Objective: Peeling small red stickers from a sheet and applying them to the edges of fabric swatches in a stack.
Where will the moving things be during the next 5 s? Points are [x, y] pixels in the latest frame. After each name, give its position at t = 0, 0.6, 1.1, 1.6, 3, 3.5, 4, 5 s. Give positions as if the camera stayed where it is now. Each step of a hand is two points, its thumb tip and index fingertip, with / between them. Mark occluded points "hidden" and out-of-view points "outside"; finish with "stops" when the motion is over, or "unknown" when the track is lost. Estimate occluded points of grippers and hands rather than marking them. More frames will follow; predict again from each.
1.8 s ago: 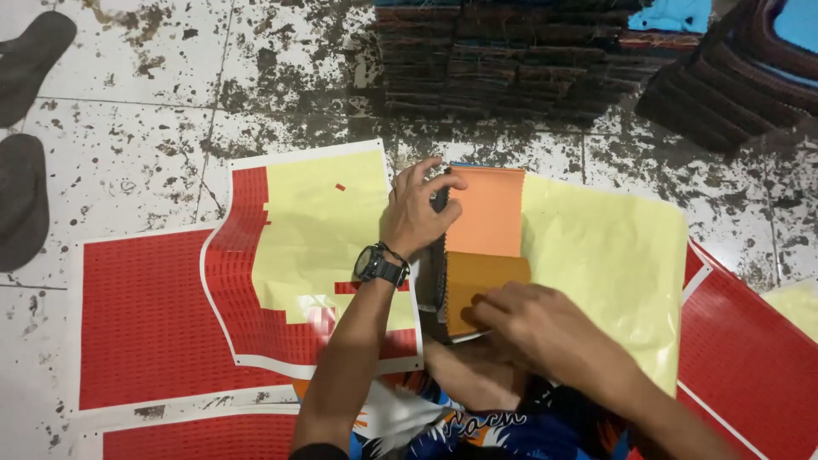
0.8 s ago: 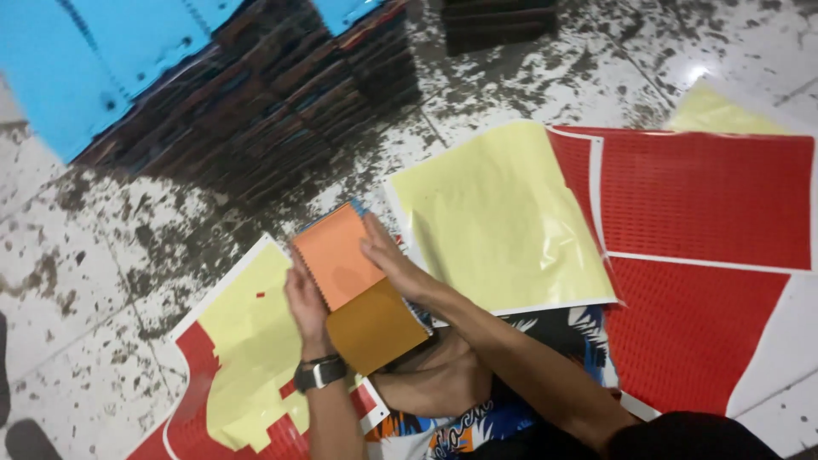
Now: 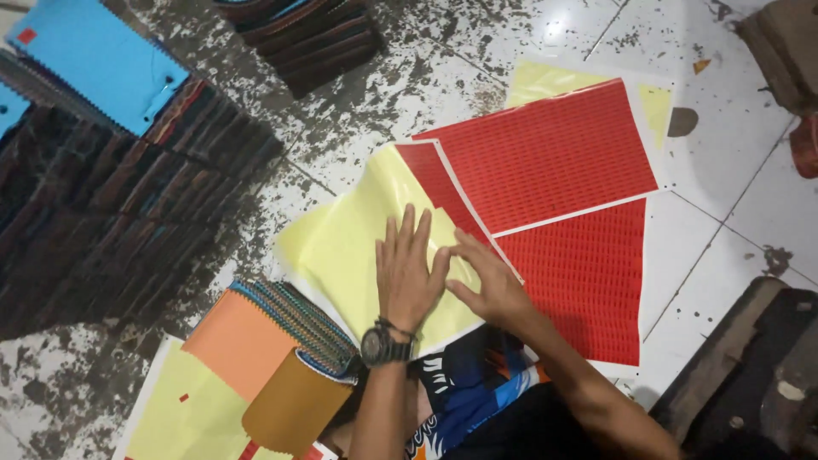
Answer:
yellow backing sheet with a few red stickers: [396, 249] [401, 280] [393, 283] [397, 286] [399, 281] stops
left hand: [448, 250]/[430, 211] [438, 278]/[421, 249] [452, 269]/[442, 239] [438, 249]/[434, 243] [443, 254]/[392, 216] [437, 231]/[376, 199] [439, 247]/[391, 202] [439, 227]/[388, 195]
right hand: [447, 285]/[447, 250] [434, 240]/[443, 224] [448, 241]/[451, 235] [459, 231]/[461, 221] [438, 231]/[446, 221] [446, 252]/[439, 228] [438, 224]/[447, 211] [453, 246]/[444, 218]

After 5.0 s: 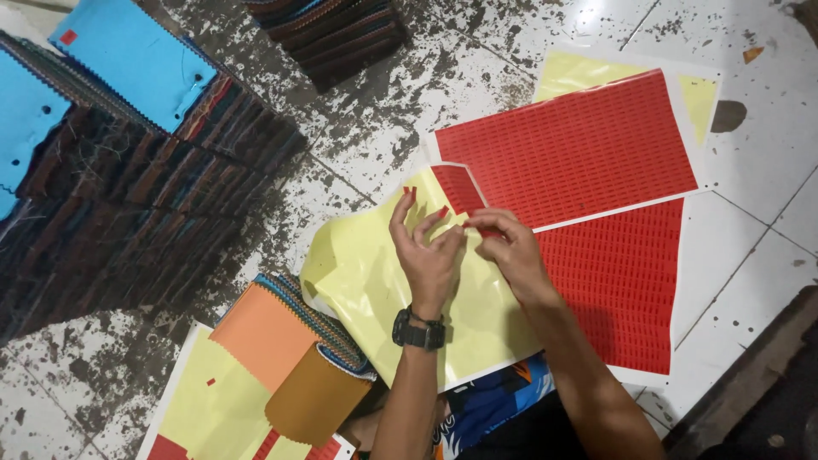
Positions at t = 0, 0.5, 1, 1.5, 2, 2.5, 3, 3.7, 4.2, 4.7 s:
yellow backing sheet with a few red stickers: [422, 281] [423, 282] [418, 265] [421, 271] [419, 273] [420, 275] [421, 275] [417, 250] stops
small red sticker: hidden hidden hidden hidden hidden hidden hidden hidden [204, 403] [203, 340]
left hand: [462, 230]/[410, 196] [455, 240]/[415, 191] [402, 215]/[374, 203] [462, 256]/[416, 206] [463, 265]/[419, 219] [462, 268]/[415, 219] [462, 266]/[415, 219] [232, 357]/[241, 311] [152, 437]/[207, 397] [219, 356]/[216, 346]
right hand: [476, 249]/[467, 220] [456, 221]/[463, 211] [432, 270]/[438, 258] [464, 219]/[471, 211] [466, 220]/[480, 209] [472, 218]/[475, 208] [471, 222]/[474, 214] [336, 329]/[337, 292] [224, 384]/[219, 386] [210, 338]/[212, 334]

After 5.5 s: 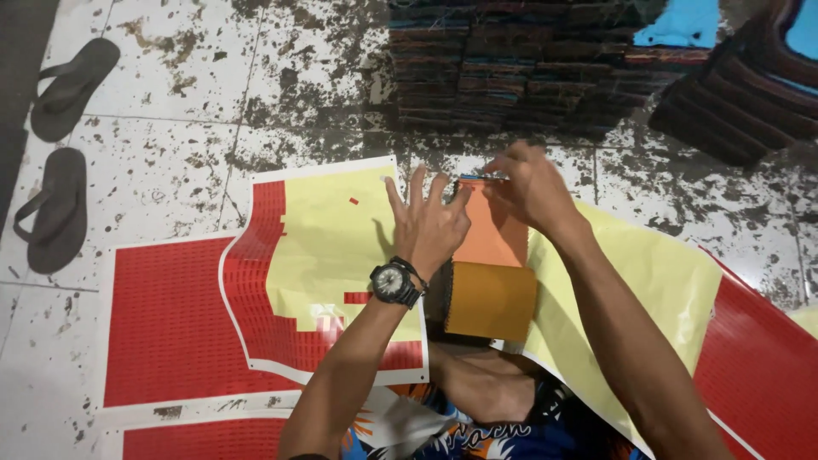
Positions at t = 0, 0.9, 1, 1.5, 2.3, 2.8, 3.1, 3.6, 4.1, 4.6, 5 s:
left hand: [456, 210]/[464, 194] [452, 209]/[466, 168] [451, 208]/[464, 169] [460, 206]/[458, 199] [451, 201]/[460, 179] [446, 195]/[451, 158] [456, 191]/[459, 178] [459, 203]/[457, 200] [453, 207]/[462, 194] [429, 191]/[426, 159] [436, 188]/[438, 157]
right hand: [491, 191]/[487, 173] [478, 204]/[474, 198] [476, 205]/[473, 201] [478, 197]/[479, 197] [488, 202]/[491, 188] [477, 209]/[474, 199] [481, 199]/[479, 195] [476, 197]/[474, 195] [491, 192]/[492, 174] [496, 195]/[492, 192] [490, 233]/[491, 224]

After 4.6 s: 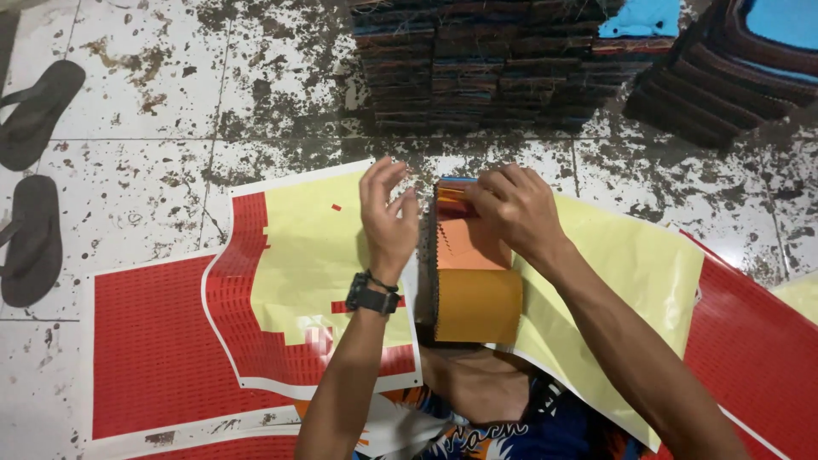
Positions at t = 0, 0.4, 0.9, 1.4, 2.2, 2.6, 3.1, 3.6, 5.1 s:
small red sticker: hidden [440, 197] [458, 193] [449, 191] hidden hidden hidden hidden hidden
small red sticker: hidden [410, 235] hidden hidden hidden [446, 226] [450, 225] [451, 226] hidden
left hand: [408, 197]/[402, 166] [414, 194]/[414, 162] [427, 191]/[431, 174] [441, 209]/[443, 200] [413, 186]/[407, 171] [452, 163]/[458, 149] [450, 164]/[458, 153] [452, 166]/[459, 156] [438, 212]/[444, 199]
right hand: [476, 196]/[472, 194] [472, 235]/[472, 226] [467, 193]/[465, 196] [453, 194]/[458, 197] [483, 195]/[475, 196] [458, 227]/[450, 219] [457, 228]/[455, 226] [454, 227]/[455, 226] [466, 198]/[466, 187]

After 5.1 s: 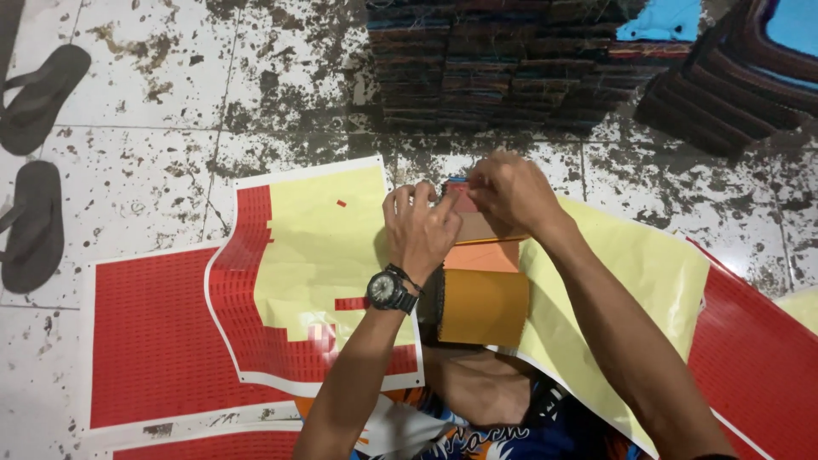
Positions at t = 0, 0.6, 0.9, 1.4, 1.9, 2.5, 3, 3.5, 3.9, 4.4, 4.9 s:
left hand: [445, 209]/[453, 196] [419, 177]/[437, 155] [421, 173]/[445, 154] [428, 155]/[436, 150] [454, 212]/[449, 209] [451, 210]/[450, 198] [453, 223]/[462, 203] [444, 214]/[457, 201] [434, 199]/[447, 174] [456, 223]/[460, 206] [454, 213]/[440, 176]
right hand: [474, 196]/[474, 185] [474, 221]/[470, 206] [466, 223]/[461, 208] [477, 218]/[474, 219] [466, 196]/[467, 196] [480, 195]/[482, 185] [498, 228]/[498, 223] [482, 224]/[458, 176] [497, 214]/[492, 201] [481, 354]/[472, 325] [526, 228]/[522, 197]

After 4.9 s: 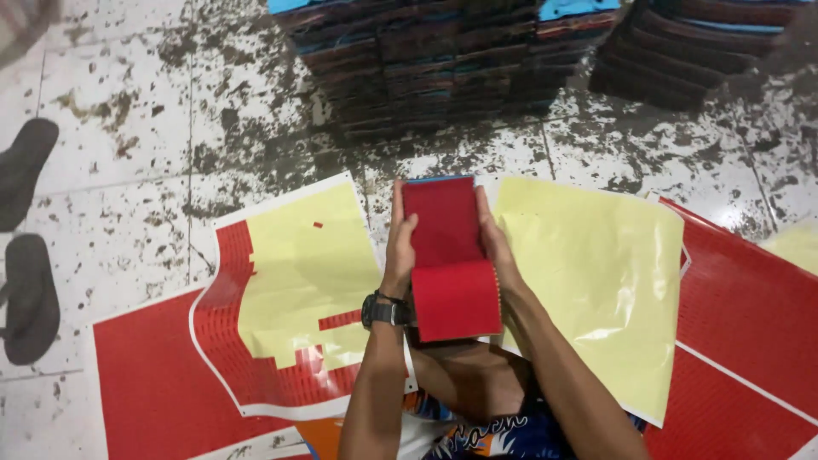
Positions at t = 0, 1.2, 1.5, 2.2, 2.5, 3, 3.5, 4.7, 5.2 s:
yellow backing sheet with a few red stickers: [591, 284] [591, 284] [591, 284] [582, 276] [576, 295] [558, 307] [559, 307] [569, 312] [555, 312]
small red sticker: hidden hidden hidden hidden hidden hidden [664, 280] [684, 243] [674, 238]
left hand: [413, 213]/[396, 179] [429, 210]/[395, 171] [418, 208]/[386, 168] [682, 299]/[707, 261] [669, 325]/[673, 270] [652, 322]/[649, 282] [659, 305]/[663, 272] [693, 281]/[675, 249] [666, 302]/[670, 240]
right hand: [482, 215]/[479, 185] [467, 214]/[483, 171] [485, 219]/[510, 174] [656, 292]/[663, 280] [665, 303]/[677, 286] [650, 286]/[658, 285] [659, 287]/[668, 280] [667, 303]/[673, 273] [655, 275]/[656, 271]

